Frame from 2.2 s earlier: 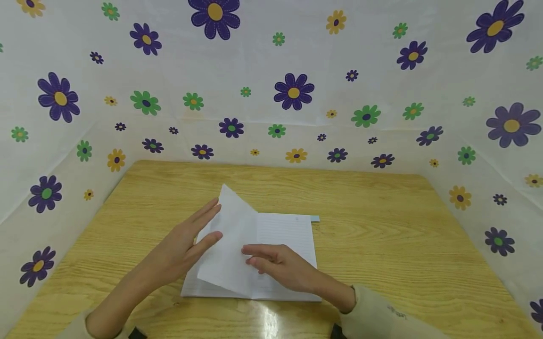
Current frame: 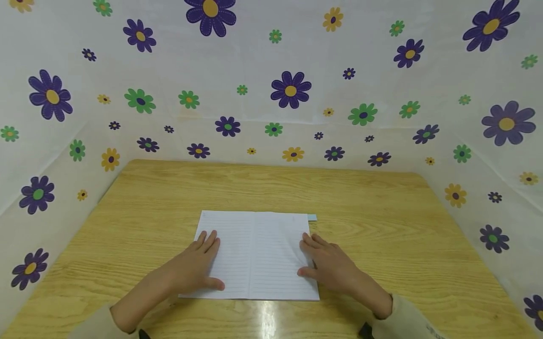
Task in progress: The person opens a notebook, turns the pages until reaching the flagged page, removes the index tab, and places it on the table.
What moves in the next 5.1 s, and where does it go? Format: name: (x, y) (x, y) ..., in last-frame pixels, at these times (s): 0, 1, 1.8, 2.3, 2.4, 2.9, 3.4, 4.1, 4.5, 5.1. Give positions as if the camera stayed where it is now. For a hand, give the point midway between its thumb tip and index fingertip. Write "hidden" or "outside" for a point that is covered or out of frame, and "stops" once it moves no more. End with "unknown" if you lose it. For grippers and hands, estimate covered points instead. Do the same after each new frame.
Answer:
right hand: (300, 254) (301, 244) (303, 224) (296, 224) (293, 223) (278, 222) (266, 233) (249, 250) (244, 259) (244, 267)

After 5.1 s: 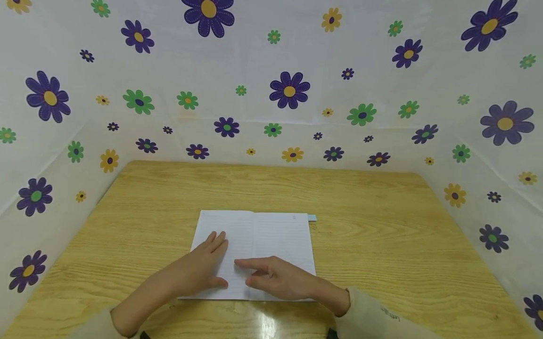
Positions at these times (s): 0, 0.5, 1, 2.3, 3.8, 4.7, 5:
left hand: (230, 259) (230, 265) (228, 265) (227, 265) (228, 264) (225, 254) (223, 240)
right hand: (244, 268) (279, 257) (301, 254) (302, 245) (290, 228) (270, 234) (264, 239)

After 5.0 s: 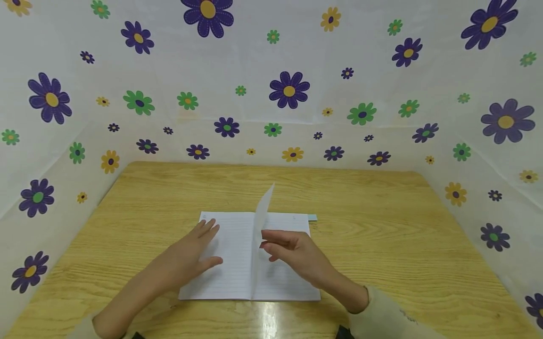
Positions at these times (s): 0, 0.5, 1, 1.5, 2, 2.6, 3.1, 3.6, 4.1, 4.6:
left hand: (223, 240) (217, 221) (210, 213) (221, 234) (226, 258) stops
right hand: (265, 238) (256, 244) (250, 256) (246, 268) (254, 265) (305, 251) (304, 249) (303, 257) (307, 237) (304, 233)

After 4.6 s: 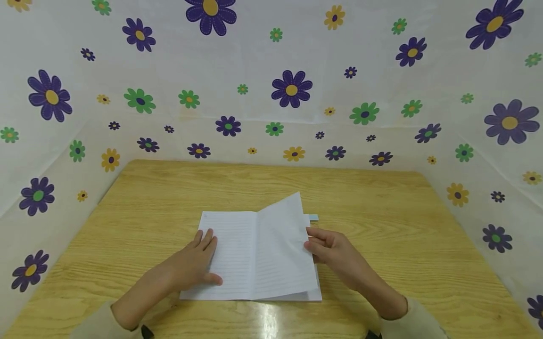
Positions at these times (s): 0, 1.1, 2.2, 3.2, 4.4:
right hand: (306, 233) (294, 232) (268, 241) (254, 253) (249, 260)

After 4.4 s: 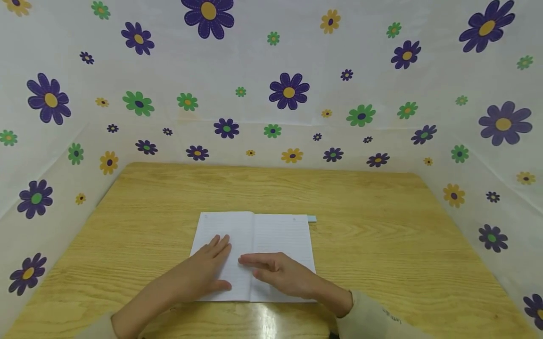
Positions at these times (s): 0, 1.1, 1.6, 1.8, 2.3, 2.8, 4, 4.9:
left hand: (233, 262) (219, 262) unknown
right hand: (247, 261) (301, 254) (304, 256) (304, 256) (305, 257) (305, 246) (298, 236) (276, 233)

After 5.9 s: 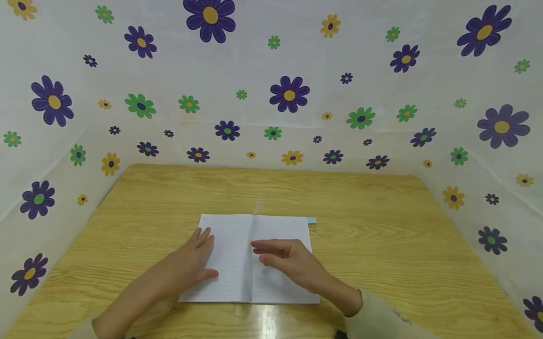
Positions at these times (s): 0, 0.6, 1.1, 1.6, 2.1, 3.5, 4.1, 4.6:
left hand: (219, 252) (214, 231) (202, 218) (224, 250) (229, 259) (220, 261) stops
right hand: (258, 248) (253, 252) (250, 258) (248, 266) (260, 260) (299, 255) (298, 259) (301, 242)

